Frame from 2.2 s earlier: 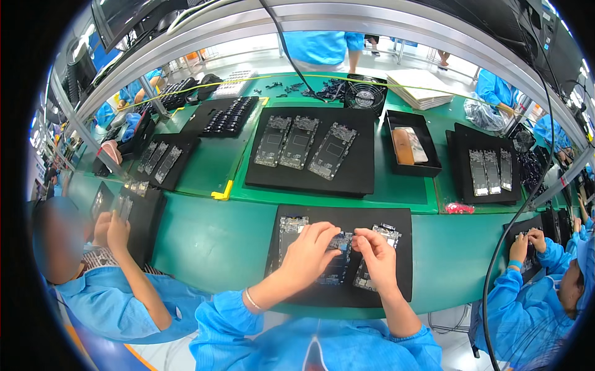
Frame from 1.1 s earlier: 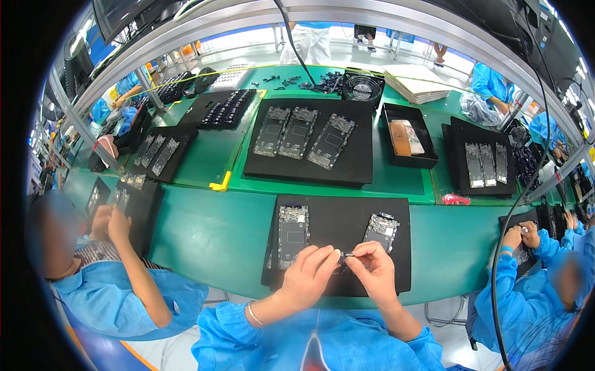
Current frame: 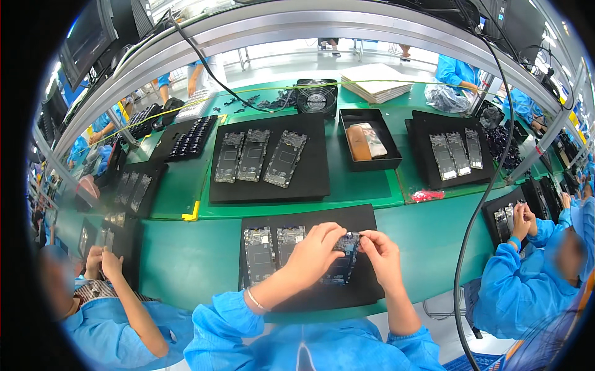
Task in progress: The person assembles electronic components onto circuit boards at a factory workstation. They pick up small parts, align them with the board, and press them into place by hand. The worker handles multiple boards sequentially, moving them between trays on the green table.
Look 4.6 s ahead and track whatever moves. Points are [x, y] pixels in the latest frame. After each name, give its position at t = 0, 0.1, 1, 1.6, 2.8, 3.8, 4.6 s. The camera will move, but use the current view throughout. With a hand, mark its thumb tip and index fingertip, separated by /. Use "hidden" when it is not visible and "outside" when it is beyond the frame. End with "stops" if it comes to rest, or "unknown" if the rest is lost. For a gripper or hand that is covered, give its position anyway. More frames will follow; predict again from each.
circuit board: [259, 256] [259, 256] [259, 256] [259, 256] [259, 256] [259, 256] [253, 274]
circuit board: [290, 246] [290, 246] [290, 246] [290, 246] [292, 262] [289, 272] [440, 251]
circuit board: [342, 258] [343, 261] [346, 274] [346, 277] [466, 242] stops
left hand: [341, 256]/[342, 231] [339, 263]/[340, 240] [333, 280]/[341, 264] [333, 282]/[340, 269] [300, 248]/[294, 219] [291, 268]/[288, 242] [258, 265]/[252, 241]
right hand: [364, 240]/[360, 234] [361, 248]/[358, 242] [354, 273]/[360, 269] [352, 277]/[359, 273] [368, 240]/[368, 239] [309, 244]/[307, 243] [270, 246]/[269, 246]

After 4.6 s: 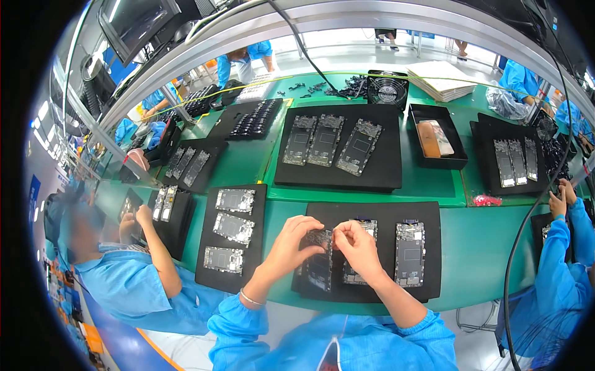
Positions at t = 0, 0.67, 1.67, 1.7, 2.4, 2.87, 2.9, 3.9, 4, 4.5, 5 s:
circuit board: [317, 260] [325, 254] [483, 260] stops
circuit board: hidden hidden [320, 250] [320, 250] [316, 251] [326, 263] [326, 263] [316, 250] stops
circuit board: hidden hidden [351, 257] [351, 257] [351, 257] [351, 257] [351, 257] [351, 257] [351, 257] [359, 258] [368, 268]
left hand: [320, 251]/[319, 226] [332, 241]/[330, 215] [450, 289]/[448, 267] [447, 298]/[450, 272] [314, 249]/[313, 225] [317, 266]/[319, 246] [316, 267]/[320, 247] [332, 236]/[330, 208] [355, 241]/[355, 206] [358, 257]/[360, 236] [358, 274]/[362, 258]
right hand: [336, 233]/[335, 233] [379, 232]/[376, 231] [492, 209]/[494, 206] [489, 204]/[490, 202] [353, 241]/[353, 232] [340, 258]/[340, 249] [340, 259]/[340, 251] [377, 234]/[378, 225] [393, 238]/[392, 231] [377, 248]/[375, 240] [372, 267]/[377, 261]

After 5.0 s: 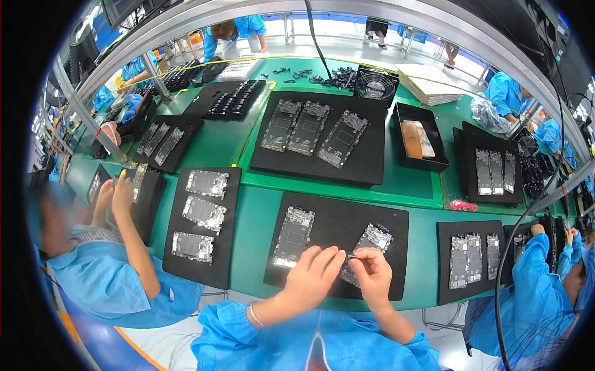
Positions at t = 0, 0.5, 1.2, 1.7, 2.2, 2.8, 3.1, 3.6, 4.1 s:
circuit board: [344, 262] [344, 270] [349, 277] [348, 254] [335, 239] stops
circuit board: [366, 252] [366, 252] [366, 252] [366, 252] [364, 259] [374, 266] [377, 268] [377, 270] [371, 273]
left hand: [334, 268]/[341, 253] [328, 275]/[342, 264] [332, 280]/[347, 274] [336, 261]/[346, 247] [374, 247]/[383, 225] [367, 270]/[375, 256] [367, 272]/[376, 260] [364, 274]/[376, 265] [358, 276]/[367, 268]
right hand: [349, 262]/[354, 256] [348, 270]/[356, 266] [348, 280]/[359, 273] [352, 260]/[358, 250] [400, 245]/[399, 240] [384, 266]/[388, 260] [383, 269]/[389, 264] [385, 272]/[389, 268] [383, 272]/[382, 267]

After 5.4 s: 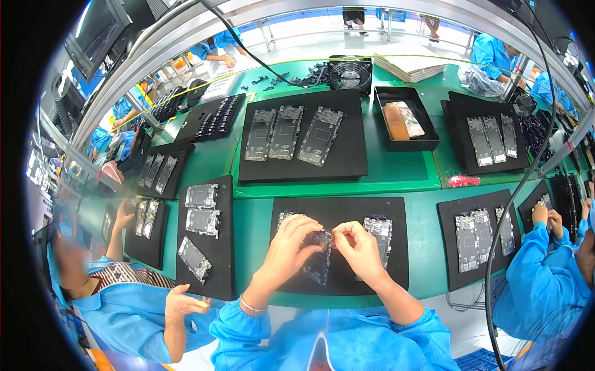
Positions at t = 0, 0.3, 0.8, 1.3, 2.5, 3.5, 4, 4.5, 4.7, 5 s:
black foam tray: [340, 245] [340, 245] [340, 245] [340, 245] [340, 245] [460, 234] [472, 233] stops
black foam tray: [205, 234] [205, 234] [205, 234] [205, 234] [205, 234] [205, 234] [224, 231] [289, 253] [331, 239] [332, 244]
circuit board: [286, 227] [286, 227] [289, 247] [283, 254] [288, 245] [452, 236] stops
circuit board: [318, 256] [319, 256] [323, 246] [323, 246] [323, 246] [475, 233] stops
circuit board: [202, 196] [202, 196] [202, 196] [202, 196] [202, 196] [202, 196] [216, 188] [239, 242] [279, 239] [293, 246]
circuit board: [203, 221] [203, 221] [203, 221] [203, 221] [203, 221] [203, 221] [217, 214] [258, 252] [306, 242] [310, 243]
circuit board: [194, 259] [194, 259] [194, 259] [194, 259] [194, 259] [194, 259] [213, 251] [312, 264] [361, 248] [368, 250]
left hand: [319, 251]/[319, 229] [321, 251]/[320, 229] [307, 231]/[305, 199] [289, 249]/[287, 226] [274, 259]/[262, 239] [435, 251]/[431, 232] [189, 236]/[191, 244] [286, 290]/[302, 296] [335, 288]/[349, 293] [303, 245]/[292, 213]
right hand: [336, 235]/[335, 234] [336, 238]/[335, 234] [365, 222]/[364, 223] [302, 228]/[301, 229] [451, 199]/[451, 185] [517, 202]/[526, 202] [398, 259]/[397, 246] [359, 211]/[363, 198] [392, 199]/[396, 184] [358, 284]/[367, 247]

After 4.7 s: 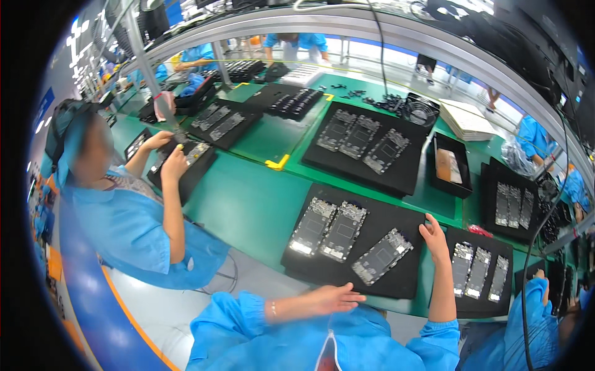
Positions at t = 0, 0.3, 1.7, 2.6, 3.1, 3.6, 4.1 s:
circuit board: [312, 225] [331, 232] [350, 241] [334, 229] stops
circuit board: [344, 232] [372, 221] [372, 221] [372, 221] [385, 231] [390, 243] [390, 246]
circuit board: [382, 257] [394, 255] [402, 237] stops
left hand: [349, 283]/[355, 295] [339, 234]/[343, 203] [341, 248]/[347, 231] [347, 219]/[348, 194] [373, 244]/[379, 223] [371, 261]/[382, 245] [371, 263]/[385, 249]
right hand: [419, 227]/[425, 217] [368, 287]/[389, 256] [355, 246]/[360, 240] [389, 235]/[392, 230] [394, 238]/[391, 231] [388, 258]/[393, 252] [391, 259]/[395, 255]

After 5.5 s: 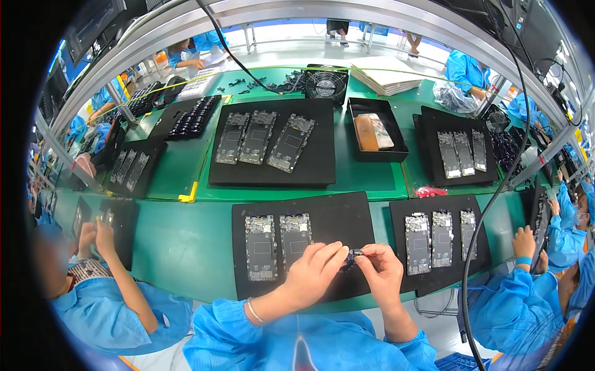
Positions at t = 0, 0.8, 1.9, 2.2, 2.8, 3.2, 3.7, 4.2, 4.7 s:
circuit board: [260, 248] [260, 248] [260, 248] [260, 248] [267, 250] [260, 263] [263, 264] [264, 251] [264, 250]
circuit board: [296, 241] [296, 241] [292, 259] [292, 259] [297, 244] stops
circuit board: [350, 260] [341, 262] [338, 238] stops
left hand: [339, 266]/[346, 248] [333, 266]/[334, 252] [288, 252]/[286, 226] [289, 254]/[288, 227] [277, 241]/[271, 209] [258, 257]/[254, 231] [260, 258]/[255, 232] [263, 241]/[251, 213] [238, 264]/[234, 246]
right hand: [357, 258]/[362, 253] [352, 256]/[351, 251] [304, 232]/[304, 231] [305, 236]/[304, 233] [326, 230]/[325, 230] [271, 233]/[271, 233] [272, 232]/[270, 234] [431, 196]/[433, 190] [373, 232]/[373, 232]

